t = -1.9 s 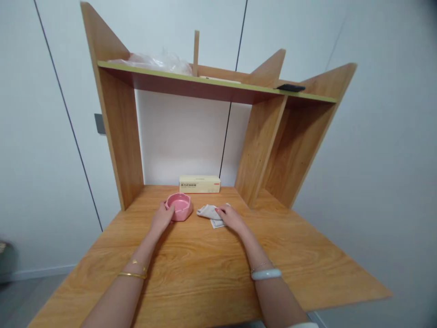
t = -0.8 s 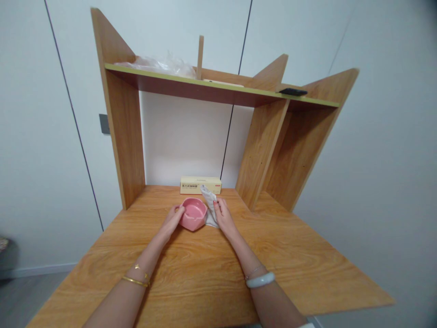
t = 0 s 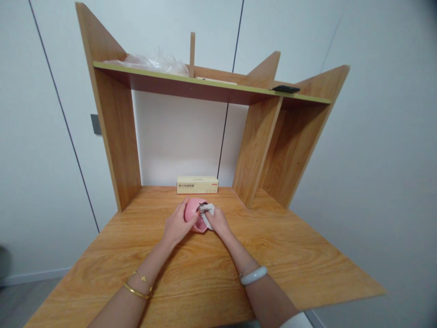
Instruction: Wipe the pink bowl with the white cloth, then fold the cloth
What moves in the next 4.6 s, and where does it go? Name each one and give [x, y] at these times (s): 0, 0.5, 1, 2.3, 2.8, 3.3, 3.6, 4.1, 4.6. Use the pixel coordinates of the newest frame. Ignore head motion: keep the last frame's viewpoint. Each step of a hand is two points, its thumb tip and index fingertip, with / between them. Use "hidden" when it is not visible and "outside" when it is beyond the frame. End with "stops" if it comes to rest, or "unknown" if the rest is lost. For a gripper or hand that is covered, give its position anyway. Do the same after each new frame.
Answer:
pink bowl: [196, 214] [197, 207] [197, 214] [199, 208] [198, 216] [198, 206] [197, 211] [198, 208] [197, 213]
left hand: [196, 213]/[189, 197] [201, 218]/[191, 199] [196, 220]/[189, 199] [202, 220]/[188, 197] [197, 223]/[192, 198] [202, 220]/[190, 199] [195, 221]/[189, 199] [200, 216]/[188, 200] [196, 223]/[190, 200]
right hand: [206, 213]/[202, 211] [207, 211]/[207, 205] [207, 211]/[213, 197] [211, 210]/[215, 196] [207, 212]/[214, 195] [211, 208]/[216, 195] [210, 210]/[219, 194] [212, 210]/[216, 195] [209, 209]/[218, 193]

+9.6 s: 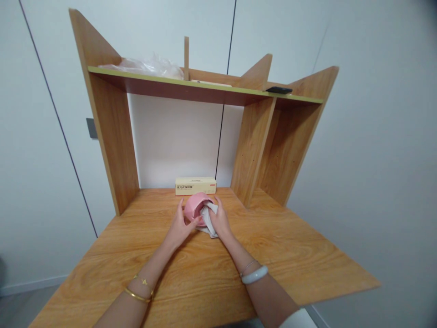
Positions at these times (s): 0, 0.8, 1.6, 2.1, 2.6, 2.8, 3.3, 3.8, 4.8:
white cloth: [209, 219] [208, 220] [208, 221] [209, 221] [209, 224] [207, 222] [208, 224] [207, 222] [205, 232]
left hand: [199, 217]/[185, 198] [197, 216]/[183, 196] [192, 221]/[189, 200] [198, 218]/[187, 198] [195, 220]/[188, 202] [198, 217]/[184, 198] [194, 221]/[191, 201] [198, 219]/[185, 198] [186, 207]/[177, 200]
right hand: [210, 209]/[213, 197] [209, 208]/[212, 195] [207, 212]/[213, 196] [210, 208]/[213, 194] [206, 211]/[213, 193] [209, 210]/[215, 192] [205, 212]/[211, 193] [209, 210]/[213, 193] [200, 207]/[204, 193]

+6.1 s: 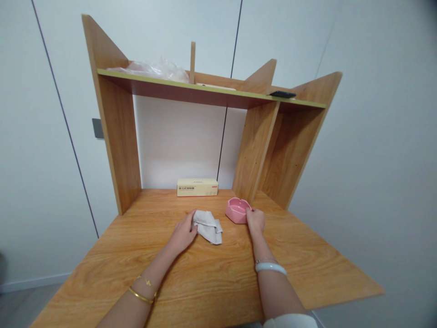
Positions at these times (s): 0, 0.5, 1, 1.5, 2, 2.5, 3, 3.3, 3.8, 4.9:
white cloth: [208, 227] [207, 227] [203, 220] [222, 223] [236, 235] [240, 244] [239, 239] [211, 239] [211, 238] [243, 233]
left hand: [196, 226]/[196, 211] [194, 224]/[196, 218] [198, 218]/[198, 222] [198, 225]/[202, 219] [199, 233]/[204, 230] [203, 234]/[204, 235] [230, 257]/[238, 250] [197, 230]/[204, 227] [196, 221]/[196, 217] [202, 240]/[205, 231]
right hand: [248, 208]/[248, 212] [229, 198]/[226, 194] [197, 237]/[202, 211] [234, 214]/[234, 203] [262, 232]/[269, 223] [268, 238]/[269, 228] unknown

